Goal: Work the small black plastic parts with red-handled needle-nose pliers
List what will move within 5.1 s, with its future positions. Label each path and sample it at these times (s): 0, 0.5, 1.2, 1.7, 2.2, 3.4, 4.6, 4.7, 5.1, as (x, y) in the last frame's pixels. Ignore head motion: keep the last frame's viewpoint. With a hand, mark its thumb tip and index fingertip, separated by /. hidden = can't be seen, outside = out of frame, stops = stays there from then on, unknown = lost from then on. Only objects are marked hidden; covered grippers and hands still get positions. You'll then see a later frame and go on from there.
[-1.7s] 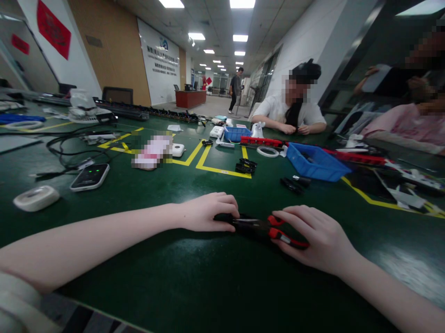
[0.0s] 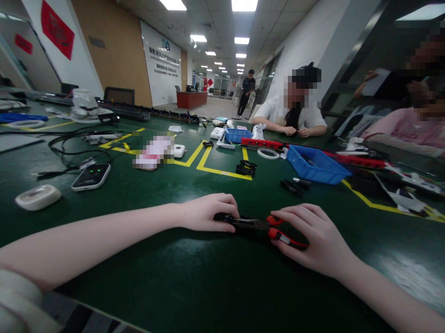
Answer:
left hand: (234, 232)/(237, 225) (232, 235)/(237, 227) (232, 234)/(237, 226) (233, 233)/(237, 225) (235, 222)/(236, 226) stops

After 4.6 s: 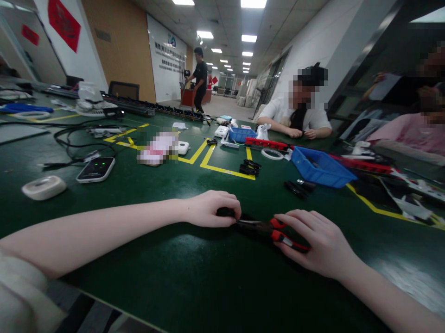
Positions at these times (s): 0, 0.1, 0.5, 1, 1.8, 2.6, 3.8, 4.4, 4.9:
red-handled needle-nose pliers: (275, 230) (275, 231) (274, 231) (273, 230) (276, 225) (282, 215) (276, 223) (275, 227) (275, 229)
left hand: (234, 221)/(237, 222) (236, 220)/(238, 222) (236, 219)/(239, 221) (235, 232)/(240, 225) (235, 227)/(240, 219) (234, 225)/(239, 221) (235, 226)/(237, 218) (235, 234)/(239, 222) (235, 233)/(239, 223)
right hand: (280, 237)/(277, 219) (279, 237)/(276, 219) (279, 236)/(276, 218) (279, 236)/(276, 217) (282, 232)/(279, 213) (286, 222)/(286, 203) (283, 230)/(278, 208) (280, 233)/(276, 214) (280, 238)/(277, 219)

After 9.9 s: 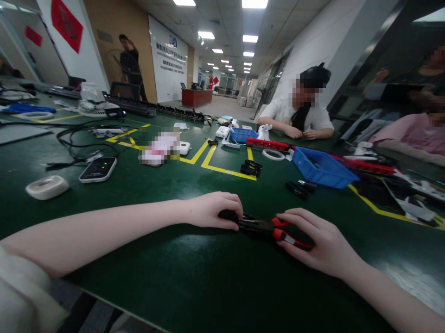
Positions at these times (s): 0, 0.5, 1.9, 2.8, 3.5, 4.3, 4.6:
red-handled needle-nose pliers: (276, 228) (277, 227) (275, 227) (281, 220) (275, 226) (274, 227) (272, 229)
right hand: (282, 237)/(277, 218) (283, 235)/(278, 215) (281, 236)/(278, 216) (286, 228)/(284, 210) (280, 234)/(278, 214) (277, 236)/(275, 217) (277, 237)/(275, 217)

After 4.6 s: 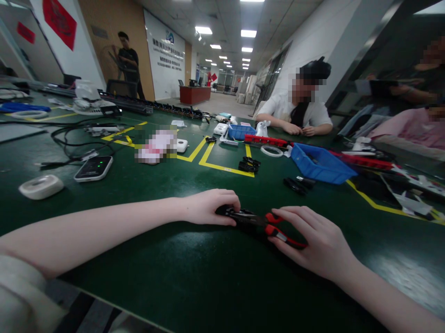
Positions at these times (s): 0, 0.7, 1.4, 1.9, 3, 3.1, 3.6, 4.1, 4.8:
right hand: (274, 233)/(272, 213) (281, 226)/(278, 206) (275, 232)/(274, 216) stops

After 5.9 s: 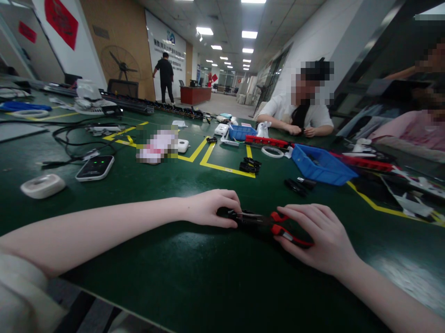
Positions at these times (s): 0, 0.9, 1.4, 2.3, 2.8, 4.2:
right hand: (280, 231)/(279, 211) (278, 234)/(277, 216) (277, 233)/(276, 215) (279, 234)/(278, 217) (280, 234)/(277, 217) (281, 238)/(274, 220)

